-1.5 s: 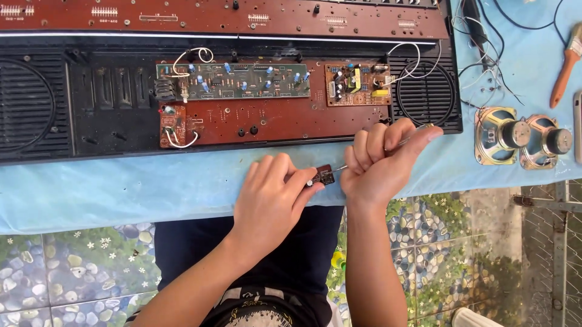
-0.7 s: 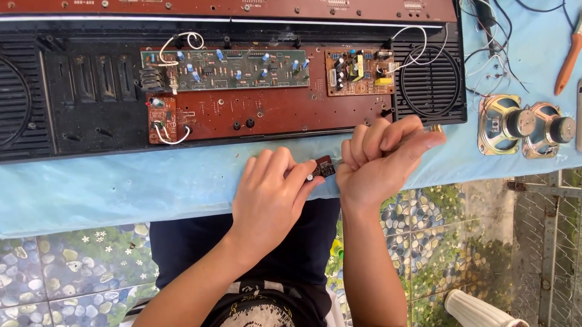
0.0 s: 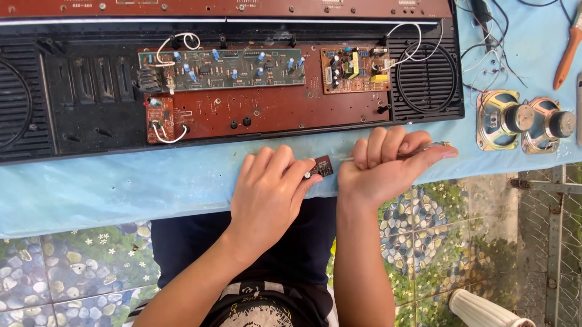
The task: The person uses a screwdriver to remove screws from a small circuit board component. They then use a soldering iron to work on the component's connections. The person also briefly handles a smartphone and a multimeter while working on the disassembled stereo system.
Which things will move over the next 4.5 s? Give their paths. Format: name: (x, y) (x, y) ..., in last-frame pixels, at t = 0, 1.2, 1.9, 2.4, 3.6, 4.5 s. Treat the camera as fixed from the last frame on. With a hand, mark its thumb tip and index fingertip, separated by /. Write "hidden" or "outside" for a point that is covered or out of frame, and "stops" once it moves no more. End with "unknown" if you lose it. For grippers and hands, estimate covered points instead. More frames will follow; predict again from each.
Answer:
small dark red circuit board: (318, 167) (318, 166) (323, 173) (323, 172) (320, 178) (318, 181)
clear-handled screwdriver with brass cap: (398, 152) (388, 140) (381, 140) (391, 152) (392, 162) (378, 154)
left hand: (318, 174)/(308, 166) (319, 173)/(310, 164) (322, 184)/(313, 170) (322, 184)/(315, 167) (320, 189)/(311, 172) (320, 190)/(309, 175)
right hand: (448, 150)/(404, 154) (440, 128)/(394, 139) (430, 111)/(387, 131) (445, 139)/(391, 149) (445, 150)/(393, 158) (439, 129)/(391, 144)

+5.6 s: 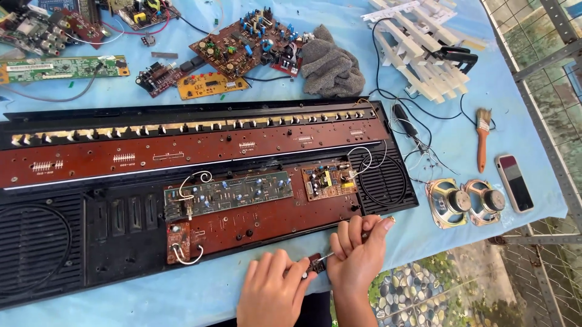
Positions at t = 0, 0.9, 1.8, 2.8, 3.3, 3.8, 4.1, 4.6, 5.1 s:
clear-handled screwdriver with brass cap: (360, 237) (369, 242) (365, 239) (368, 252) (367, 258) (367, 261) (346, 242) (350, 227) (353, 224)
left hand: (315, 272)/(303, 266) (318, 272)/(310, 261) (316, 271)/(311, 261) (318, 270)/(310, 260) (317, 268)/(309, 259) (318, 269)/(311, 260) (320, 269)/(311, 261) (317, 267)/(309, 257) (318, 267)/(309, 255)
right hand: (393, 221)/(365, 232) (400, 231)/(372, 237) (394, 228)/(367, 235) (394, 252)/(363, 250) (392, 261)/(363, 253) (390, 267)/(359, 255) (362, 245)/(335, 246) (371, 216)/(346, 230) (376, 211)/(350, 224)

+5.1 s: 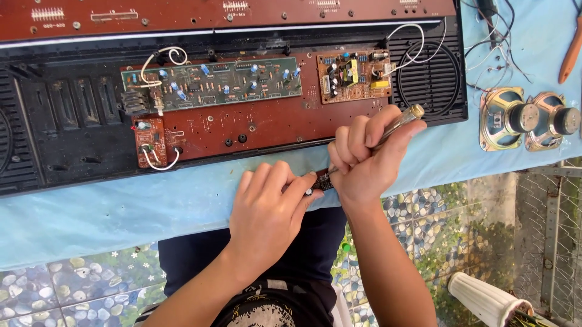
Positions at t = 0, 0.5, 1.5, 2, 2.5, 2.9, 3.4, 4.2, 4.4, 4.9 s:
clear-handled screwdriver with brass cap: (377, 143) (367, 138) (380, 150) (383, 161) (380, 154) (380, 151) (378, 151) (387, 153) (385, 153) (383, 149)
right hand: (417, 126)/(372, 142) (403, 118)/(362, 142) (424, 139)/(374, 149) (424, 155)/(375, 158) (424, 138)/(379, 145) (427, 137)/(383, 142) (420, 134)/(378, 142) (431, 140)/(387, 143) (431, 138)/(388, 144) (426, 136)/(383, 140)

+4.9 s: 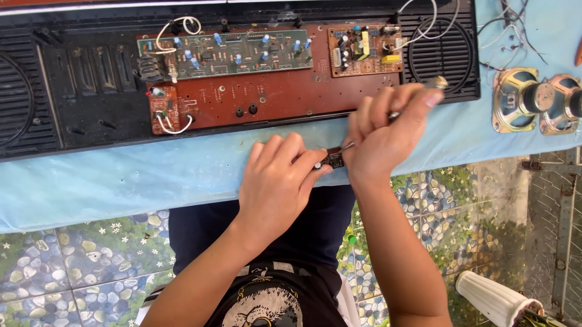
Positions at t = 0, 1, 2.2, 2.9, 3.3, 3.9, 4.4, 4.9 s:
clear-handled screwdriver with brass cap: (394, 115) (387, 113) (387, 119) (384, 116) (398, 117) (388, 119) (378, 112) (415, 116)
right hand: (438, 100)/(395, 107) (424, 97)/(385, 104) (420, 104)/(383, 110) (418, 100)/(381, 109) (434, 102)/(398, 107) (442, 101)/(388, 138) (423, 92)/(382, 129) (484, 103)/(421, 133)

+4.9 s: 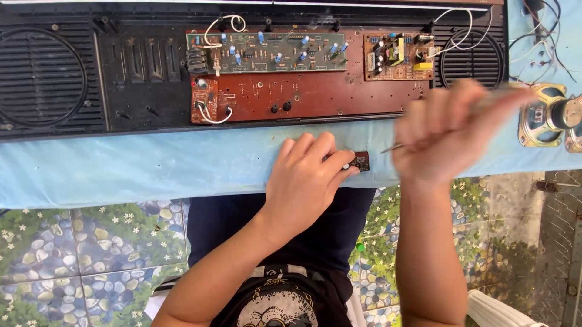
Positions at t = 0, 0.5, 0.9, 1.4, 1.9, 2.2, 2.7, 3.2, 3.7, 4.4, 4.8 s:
small dark red circuit board: (358, 162) (356, 163) (357, 162) (358, 163) (356, 167) (346, 168) (350, 168) (350, 168) (349, 168) (353, 166) (353, 163)
clear-handled screwdriver with brass cap: (455, 118) (460, 114) (433, 113) (485, 124) (386, 167) (370, 169) (375, 154) (377, 150) (376, 160) (389, 159) (390, 165)
left hand: (357, 166)/(346, 160) (354, 168)/(346, 161) (356, 169)/(347, 159) (356, 169)/(348, 162) (357, 172)/(346, 162) (359, 175)/(337, 166) (352, 175)/(341, 167) (351, 176)/(341, 168) (351, 177)/(338, 165) (351, 168)/(341, 163) (351, 166)/(344, 161)
right hand: (530, 106)/(458, 135) (534, 105)/(461, 128) (488, 93)/(429, 126) (445, 119)/(454, 123) (370, 165)/(376, 161) (361, 168)/(374, 165) (364, 158)/(376, 159) (362, 155)/(381, 160) (361, 164)/(363, 153) (373, 166)/(381, 161) (375, 161)/(376, 163)

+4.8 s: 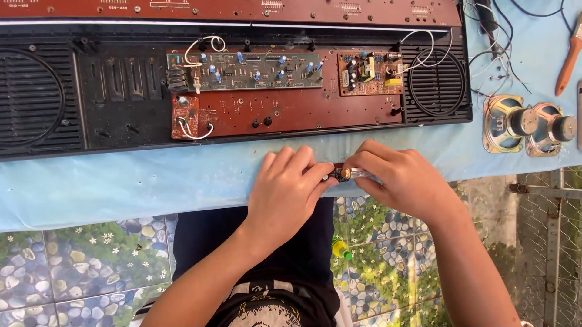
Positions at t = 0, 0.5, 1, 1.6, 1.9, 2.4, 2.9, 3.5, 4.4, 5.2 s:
small dark red circuit board: (336, 174) (335, 173) (334, 175) (333, 176) (336, 179) outside outside (152, 10) (118, 19) (129, 29)
clear-handled screwdriver with brass cap: (371, 174) (355, 177) (353, 180) (421, 157) (449, 176) (445, 26) outside (264, 44) (258, 35) (242, 57)
left hand: (334, 177)/(327, 171) (331, 181)/(326, 173) (331, 183)/(326, 173) (338, 191)/(327, 166) (333, 197)/(326, 185) outside outside outside/(181, 11) outside/(150, 31) outside/(141, 34)
right hand: (357, 171)/(358, 173) (355, 173)/(363, 175) (351, 183)/(360, 179) (393, 164)/(390, 155) (477, 157)/(462, 148) outside (353, 24)/(349, 17) (298, 31)/(280, 36) (271, 48)/(265, 38) (262, 63)/(252, 49)

